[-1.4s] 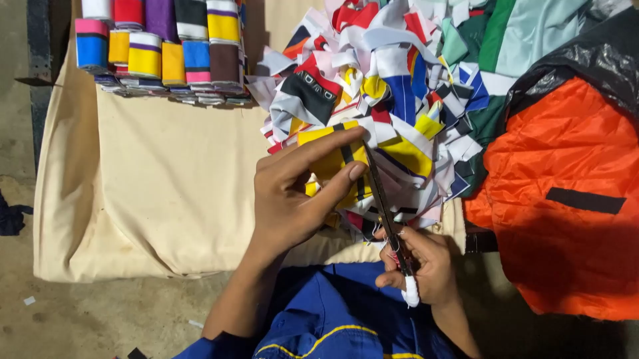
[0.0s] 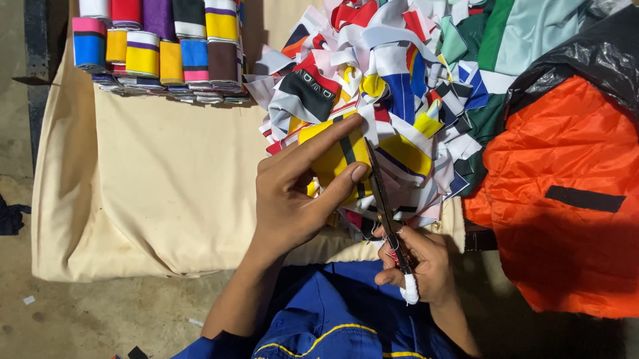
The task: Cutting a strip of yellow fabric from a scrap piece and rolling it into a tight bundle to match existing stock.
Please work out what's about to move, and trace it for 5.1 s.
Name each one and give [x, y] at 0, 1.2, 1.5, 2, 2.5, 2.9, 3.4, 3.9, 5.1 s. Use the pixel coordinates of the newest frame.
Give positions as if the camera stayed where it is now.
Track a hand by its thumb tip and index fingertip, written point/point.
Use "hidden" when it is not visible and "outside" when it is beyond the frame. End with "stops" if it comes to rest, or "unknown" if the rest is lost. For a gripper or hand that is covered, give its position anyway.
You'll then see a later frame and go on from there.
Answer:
yellow fabric strip with black stripe: [340, 162] [349, 157] [355, 156] [358, 157] [357, 159] [355, 161] [352, 163] [355, 166] [357, 165]
left hand: [363, 167]/[354, 121] [372, 171]/[365, 124] [378, 168]/[369, 120] [379, 171]/[372, 124] [379, 173]/[373, 124] [377, 176]/[368, 121] [374, 180]/[362, 120] [377, 184]/[365, 122] [378, 187]/[367, 121]
right hand: [375, 278]/[378, 237] [374, 275]/[377, 236] [376, 273]/[379, 237] [380, 274]/[380, 239] [379, 277]/[380, 237] [377, 276]/[378, 238] [374, 276]/[378, 240] [378, 281]/[379, 242] [379, 284]/[377, 252]

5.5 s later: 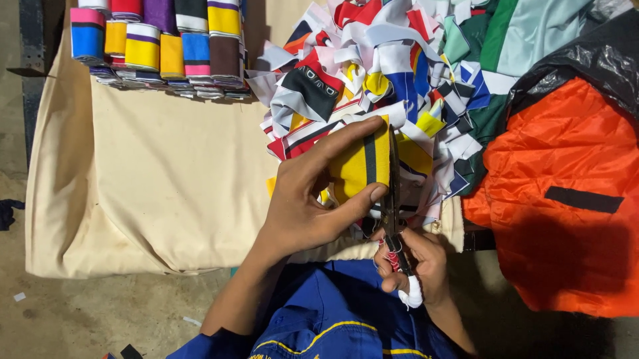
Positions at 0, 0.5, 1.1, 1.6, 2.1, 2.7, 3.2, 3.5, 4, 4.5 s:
black scissors with wrapped handles: [392, 229] [392, 230] [393, 231] [394, 231] [394, 231] [394, 231] [394, 231] [389, 230] [409, 234] [414, 239]
yellow fabric strip with black stripe: [362, 166] [365, 167] [366, 169] [369, 171] [370, 172] [371, 172] [347, 162] [336, 178] [330, 183] [331, 189]
white fabric offcut strip: hidden hidden hidden hidden hidden hidden [369, 111] [366, 130] [355, 150] [373, 177]
left hand: [383, 188]/[372, 124] [384, 190]/[375, 125] [386, 192]/[381, 131] [387, 195]/[379, 136] [389, 195]/[380, 138] [391, 199]/[380, 137] [352, 170]/[354, 126] [338, 156]/[343, 137] [334, 168]/[343, 151] [352, 196]/[374, 178]
right hand: [383, 286]/[375, 246] [388, 288]/[375, 253] [389, 290]/[377, 253] [391, 292]/[386, 269] [390, 291]/[385, 268] [387, 289]/[385, 269] [394, 295]/[379, 245] [393, 299]/[379, 248] [414, 301]/[401, 245] [426, 309]/[402, 242]

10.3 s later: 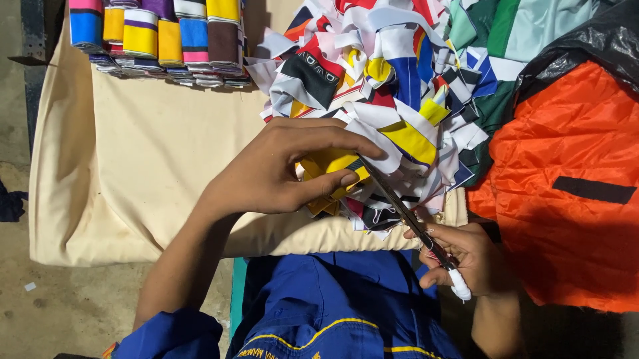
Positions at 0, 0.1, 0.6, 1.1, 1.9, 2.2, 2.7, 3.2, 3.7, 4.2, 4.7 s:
yellow fabric strip with black stripe: [335, 165] [335, 165] [337, 166] [340, 167] [341, 170] [341, 170] [340, 171] [342, 172] [343, 173] [346, 175] [348, 175]
white fabric offcut strip: [384, 160] [384, 160] [384, 163] [387, 165] [389, 168] [390, 169] [391, 171] [392, 173] [394, 174] [398, 175] [400, 174]
left hand: [356, 176]/[380, 154] [355, 177]/[380, 155] [357, 179]/[381, 157] [358, 182]/[382, 154] [360, 184]/[385, 159] [360, 185]/[386, 158] [361, 188]/[385, 160] [360, 190]/[382, 160] [361, 190]/[381, 162] stops

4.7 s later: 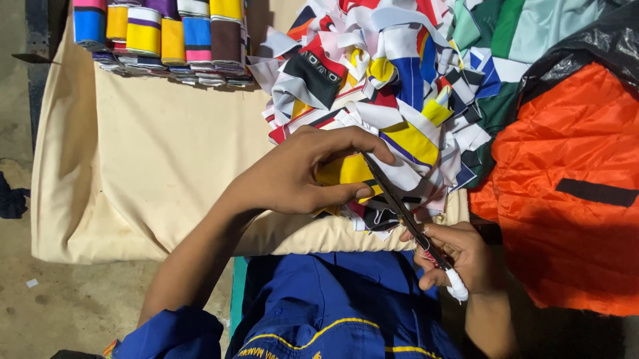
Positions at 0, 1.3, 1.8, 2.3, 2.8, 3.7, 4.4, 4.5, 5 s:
black scissors with wrapped handles: [414, 228] [436, 167] [438, 158] [434, 161] [431, 183] [428, 196] stops
yellow fabric strip with black stripe: [349, 174] [343, 156] [336, 159] [334, 158] [348, 178] stops
white fabric offcut strip: [401, 174] [390, 128] [380, 118] [392, 122] [430, 103] [370, 84] [478, 181] [508, 186] [488, 168]
left hand: [367, 191]/[389, 162] [363, 154]/[384, 123] [349, 158]/[369, 123] [358, 161]/[379, 122] [387, 162]/[414, 113] [272, 113]/[232, 8] [426, 215]/[437, 125] [427, 203]/[437, 167] [493, 175]/[523, 169]
right hand: [420, 286]/[406, 239] [409, 217]/[428, 176] [416, 198]/[444, 159] [429, 196]/[444, 172] [426, 202]/[433, 159] [443, 191]/[438, 184] [493, 243]/[474, 220] [513, 228]/[477, 217] [496, 160]/[435, 114]

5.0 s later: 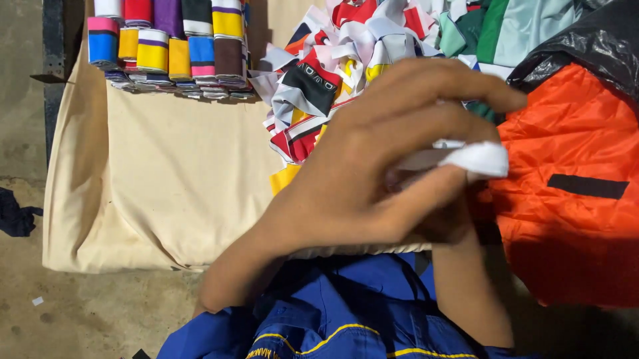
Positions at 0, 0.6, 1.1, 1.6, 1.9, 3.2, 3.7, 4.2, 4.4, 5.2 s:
yellow fabric strip with black stripe: [348, 181] [348, 181] [348, 181] [348, 181] [348, 181] [348, 181] [348, 181] [343, 166] [334, 174] [364, 136]
white fabric offcut strip: [474, 160] [425, 148] [470, 130] [401, 140] [428, 151] hidden hidden hidden hidden hidden
left hand: [471, 157]/[499, 153] [339, 162]/[339, 93] [394, 155]/[399, 148] [390, 137]/[412, 119] [362, 149]/[368, 128] outside [636, 97]/outside [361, 162]/[356, 129] [332, 156]/[336, 145] [359, 57]/[362, 50]
right hand: [484, 154]/[426, 116] [483, 141]/[488, 126] [558, 120]/[543, 108] [395, 181]/[397, 156] [436, 161]/[459, 138] unknown

